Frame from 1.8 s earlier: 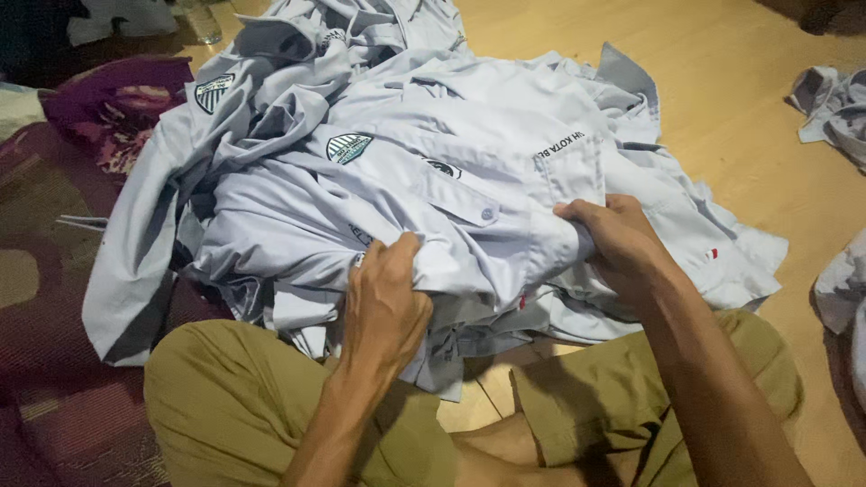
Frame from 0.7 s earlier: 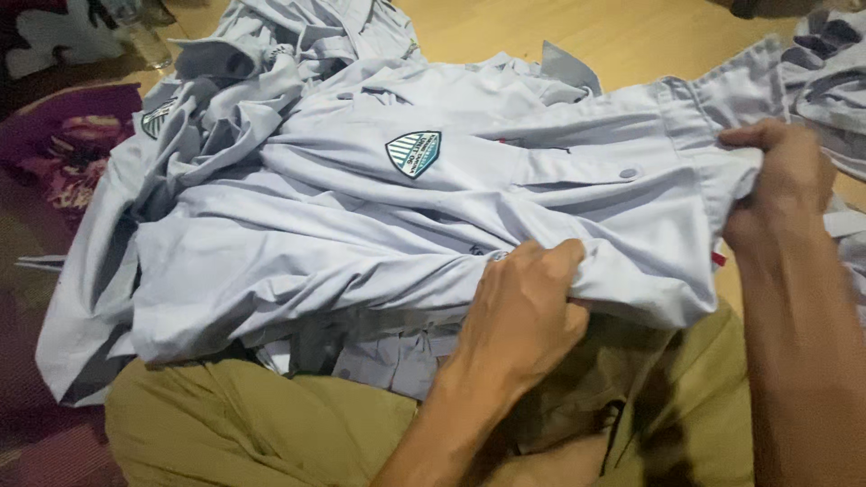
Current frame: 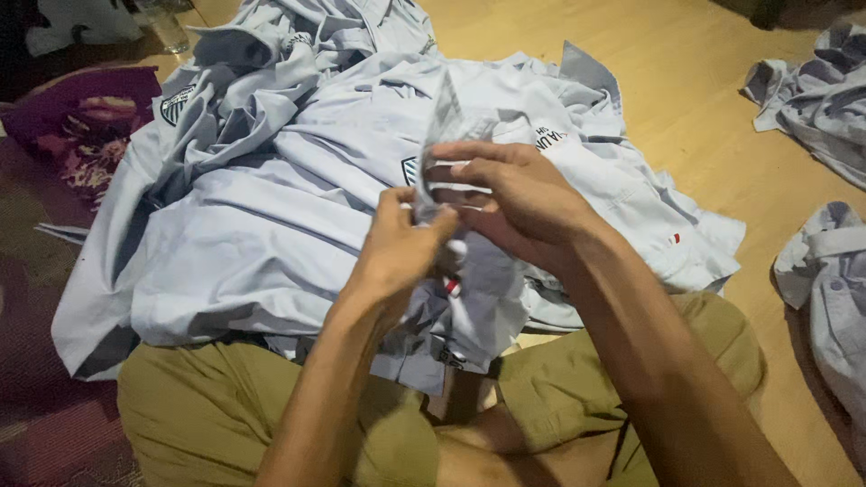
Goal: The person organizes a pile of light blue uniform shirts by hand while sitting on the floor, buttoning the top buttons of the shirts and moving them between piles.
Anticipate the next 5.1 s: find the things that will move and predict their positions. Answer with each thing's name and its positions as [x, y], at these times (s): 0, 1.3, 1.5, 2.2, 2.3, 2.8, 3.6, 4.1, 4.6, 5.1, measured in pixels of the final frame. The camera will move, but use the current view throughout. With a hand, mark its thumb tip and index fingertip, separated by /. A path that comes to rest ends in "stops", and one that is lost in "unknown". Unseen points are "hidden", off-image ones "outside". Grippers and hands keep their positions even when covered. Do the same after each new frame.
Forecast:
light blue uniform shirt with patches: [345, 230] [317, 246] [327, 244] [377, 254] [380, 252] [378, 265] [376, 240] [350, 140] [360, 199] [372, 177]
left hand: [468, 210]/[432, 200] [255, 206]/[246, 209] [300, 161]/[299, 171] [353, 253]/[333, 140] [373, 276]/[371, 156] [338, 327]/[337, 200] [402, 295]/[387, 274] [232, 69]/[244, 12] [295, 178]/[295, 146] [326, 155]/[327, 86]
right hand: [454, 172]/[431, 151] [437, 233]/[434, 178] [443, 304]/[440, 179] [649, 210]/[618, 206] [652, 177]/[645, 180] [484, 279]/[494, 336] [532, 124]/[529, 140] [481, 191]/[469, 231] [514, 241]/[574, 208] [557, 270]/[548, 254]

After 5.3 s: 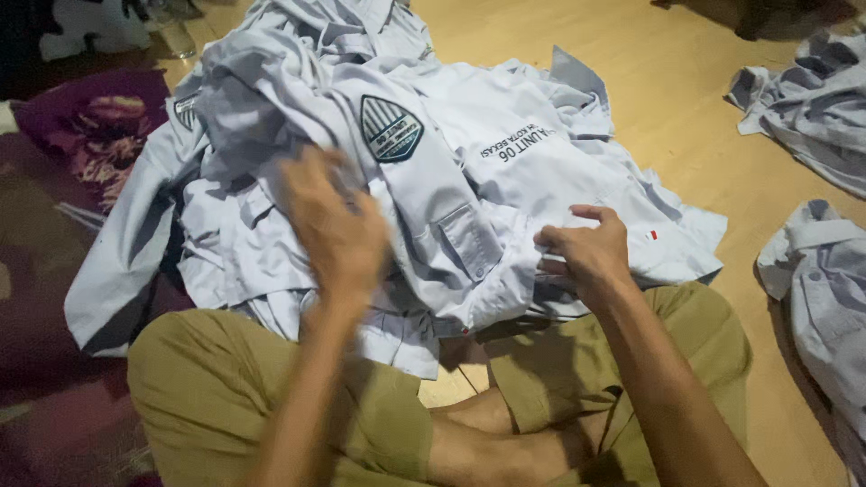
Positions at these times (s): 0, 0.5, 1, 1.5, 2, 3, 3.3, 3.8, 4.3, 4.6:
light blue uniform shirt with patches: [372, 169] [366, 158] [372, 160] [378, 166] [379, 171] [374, 183] [379, 184] [382, 182] [381, 191] [383, 190]
left hand: [348, 190]/[311, 145] [456, 253]/[465, 257] [462, 263]/[457, 247] [446, 305]/[433, 288] [422, 226]/[432, 222] [428, 260]/[436, 270] [421, 306]/[411, 285] [414, 299]/[426, 290] [447, 317]/[449, 309] [512, 310]/[489, 288]
right hand: [533, 236]/[570, 214] [519, 228]/[537, 216] [501, 219]/[504, 213] [530, 201]/[524, 212] [533, 181]/[528, 195] [567, 171]/[574, 176] [571, 168]/[579, 175] [571, 185]/[578, 193] [559, 139]/[568, 151] [475, 203]/[496, 176]

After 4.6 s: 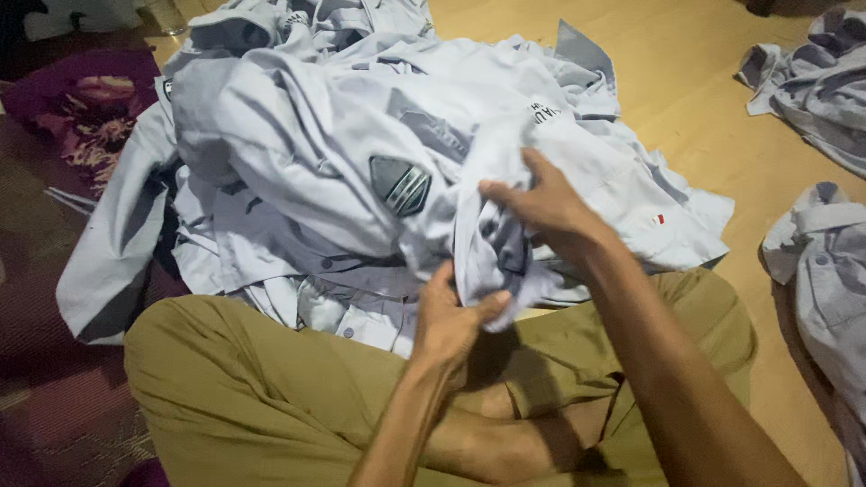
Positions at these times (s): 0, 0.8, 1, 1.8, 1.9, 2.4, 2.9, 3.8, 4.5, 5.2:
light blue uniform shirt with patches: [379, 176] [352, 202] [359, 205] [353, 230] [353, 230] [364, 236] [364, 226] [345, 229] [386, 168] [397, 172]
left hand: [511, 299]/[488, 276] [469, 250]/[462, 256] [426, 242]/[413, 269] [260, 245]/[310, 259] [289, 213]/[276, 256] [373, 272]/[374, 259] [276, 249]/[289, 266] [380, 217]/[331, 174] [427, 151]/[365, 107] [417, 151]/[400, 123]
right hand: [474, 189]/[495, 161] [519, 254]/[543, 263] [542, 263]/[542, 273] [540, 257]/[516, 255] [553, 248]/[528, 255] [512, 230]/[522, 219] [560, 227]/[563, 209] [414, 237]/[427, 232] [479, 161]/[520, 120] [403, 80]/[416, 126]

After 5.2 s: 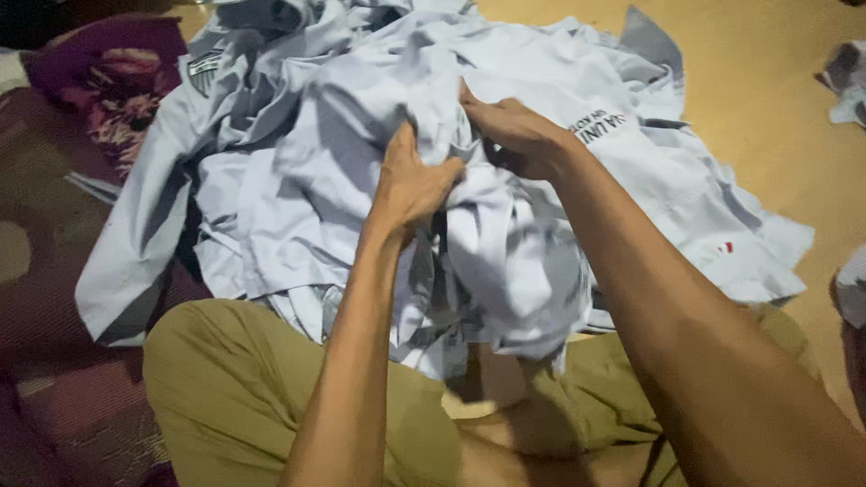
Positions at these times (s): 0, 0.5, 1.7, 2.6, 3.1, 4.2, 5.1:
light blue uniform shirt with patches: [433, 183] [453, 163] [461, 173] [457, 167] [454, 154] [464, 154] [464, 171]
left hand: [458, 160]/[439, 126] [416, 145]/[378, 135] [416, 144]/[397, 102] [408, 260]/[350, 239] [383, 234]/[368, 218] [444, 216]/[386, 227] [348, 247]/[336, 240]
right hand: [449, 80]/[458, 131] [480, 98]/[502, 105] [463, 128]/[497, 113] [568, 292]/[559, 275] [524, 244]/[533, 237] [565, 227]/[576, 229] [591, 276]/[552, 268]

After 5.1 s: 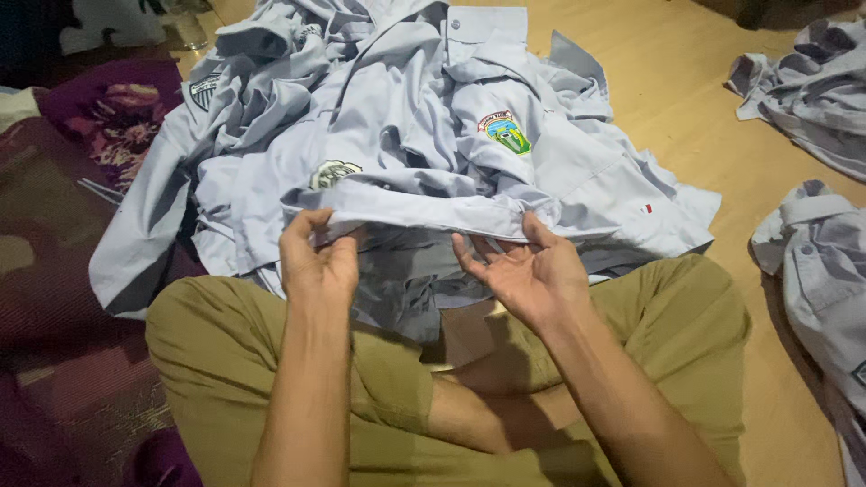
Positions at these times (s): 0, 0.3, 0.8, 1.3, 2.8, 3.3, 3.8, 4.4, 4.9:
light blue uniform shirt with patches: [419, 135] [419, 146] [424, 151] [424, 151] [416, 169] [413, 166] [426, 179] [435, 180] [428, 169]
left hand: [330, 202]/[320, 205] [333, 200]/[337, 204] [283, 213]/[291, 216] [364, 210]/[353, 250] [313, 246]/[300, 260] [283, 241]/[278, 240] [403, 273]/[399, 250] [381, 244]/[393, 226] [395, 221]/[392, 213]
right hand: [524, 211]/[496, 212] [518, 202]/[505, 209] [566, 204]/[558, 210] [518, 212]/[518, 219] [541, 227]/[534, 241] [552, 239]/[554, 249] [467, 281]/[460, 265] [493, 207]/[482, 206] [488, 175]/[492, 160]

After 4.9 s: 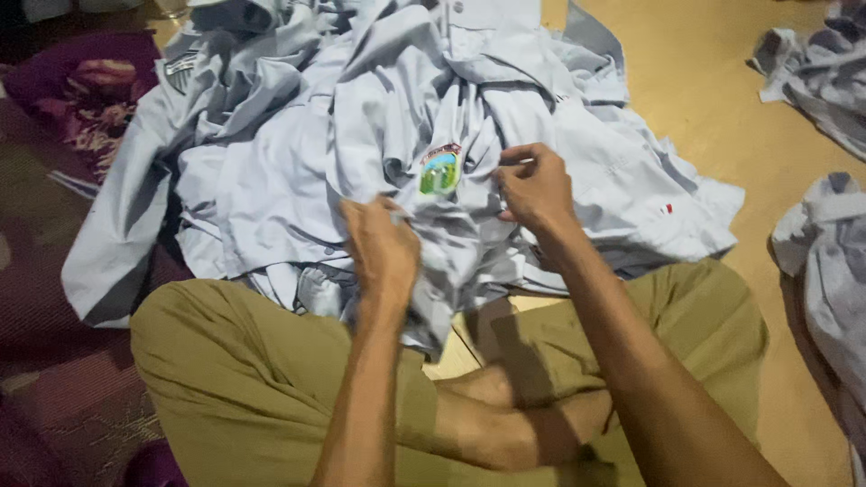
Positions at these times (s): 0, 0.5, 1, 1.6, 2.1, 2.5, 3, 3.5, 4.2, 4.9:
light blue uniform shirt with patches: [433, 169] [415, 134] [449, 132] [462, 145] [489, 148] [477, 156] [468, 151] [481, 132] [468, 112] [452, 139]
left hand: [396, 225]/[394, 217] [387, 186]/[357, 154] [432, 200]/[425, 180] [459, 212]/[455, 193] [467, 159]/[408, 143] [387, 177]/[368, 160] [410, 106]/[379, 123] [427, 89]/[429, 66] [478, 119]/[408, 85] [351, 218]/[323, 190]
right hand: [499, 176]/[503, 159] [458, 134]/[455, 126] [533, 60]/[616, 67] [532, 91]/[536, 102] [635, 119]/[648, 106] [577, 99]/[588, 90] [519, 74]/[558, 57] [525, 94]/[525, 37] [509, 134]/[572, 105] [536, 228]/[557, 211]

